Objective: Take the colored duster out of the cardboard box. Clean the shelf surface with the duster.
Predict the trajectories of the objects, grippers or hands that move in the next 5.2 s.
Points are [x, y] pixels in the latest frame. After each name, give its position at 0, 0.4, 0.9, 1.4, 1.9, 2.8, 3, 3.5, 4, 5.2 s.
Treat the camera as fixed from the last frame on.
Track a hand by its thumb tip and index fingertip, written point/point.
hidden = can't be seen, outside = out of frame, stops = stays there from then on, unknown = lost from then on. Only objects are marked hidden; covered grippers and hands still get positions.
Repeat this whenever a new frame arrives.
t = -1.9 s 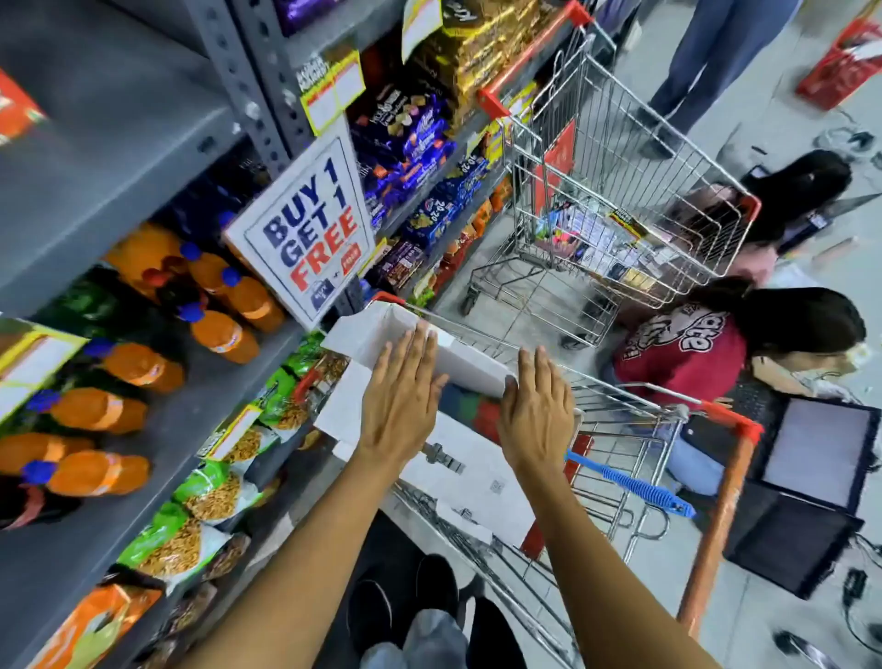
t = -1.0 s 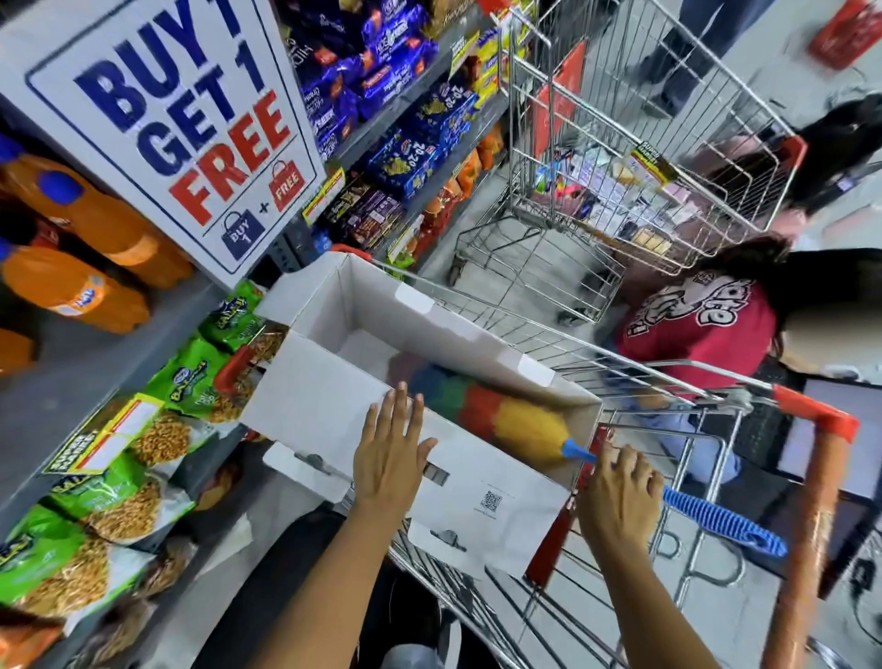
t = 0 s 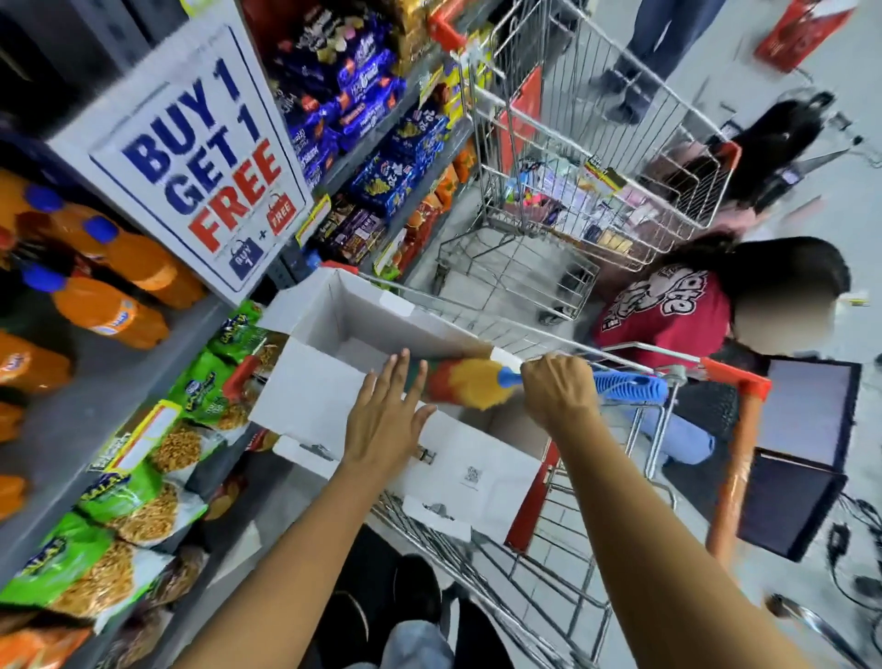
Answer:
left hand: [430, 403]/[412, 374] [392, 301]/[369, 260] unknown
right hand: [539, 377]/[539, 375] [701, 344]/[689, 333] unknown

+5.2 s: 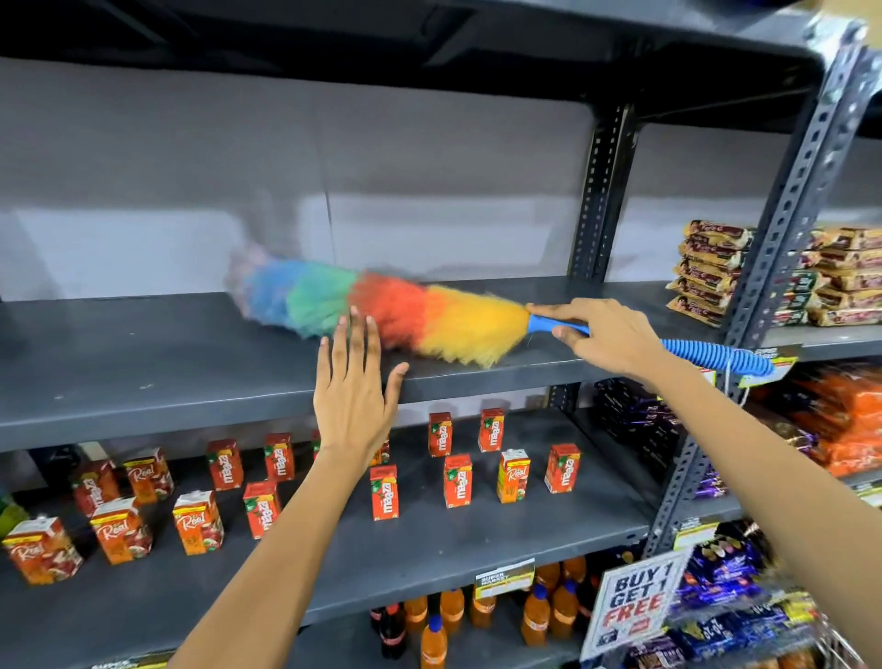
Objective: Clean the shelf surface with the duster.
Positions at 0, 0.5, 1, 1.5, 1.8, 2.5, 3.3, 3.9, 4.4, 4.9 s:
rainbow feather duster with blue handle: [474, 326] [555, 316] [589, 307] [484, 304] [534, 309] [532, 283] [604, 301] [419, 304] [334, 292] [261, 317]
left hand: [400, 359]/[364, 319] [400, 360]/[361, 321] [403, 362]/[366, 322] [392, 370]/[357, 330] [378, 377]/[346, 335] [427, 343]/[393, 304] [438, 349]/[400, 308] [408, 356]/[380, 310] [333, 360]/[293, 318] [331, 361]/[281, 321]
right hand: [558, 320]/[529, 298] [630, 313]/[603, 299] [651, 312]/[650, 298] [551, 313]/[550, 293] [605, 310]/[592, 290] [604, 276]/[597, 262] [681, 305]/[677, 291] [490, 296]/[466, 282] [404, 285]/[376, 273] [344, 309]/[320, 302]

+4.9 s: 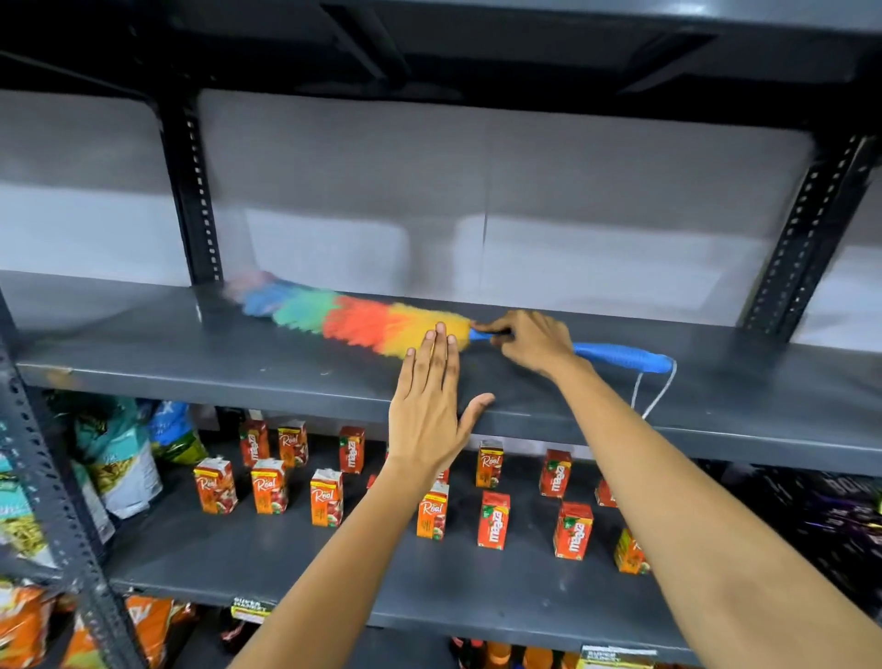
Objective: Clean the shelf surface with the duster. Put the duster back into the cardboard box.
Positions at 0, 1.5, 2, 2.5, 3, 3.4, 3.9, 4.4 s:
rainbow feather duster with blue handle: [422, 327] [788, 365] outside outside outside outside outside outside
left hand: [487, 384]/[444, 336] [735, 485]/[718, 417] outside outside outside outside outside outside
right hand: [498, 332]/[475, 321] outside outside outside outside outside outside outside

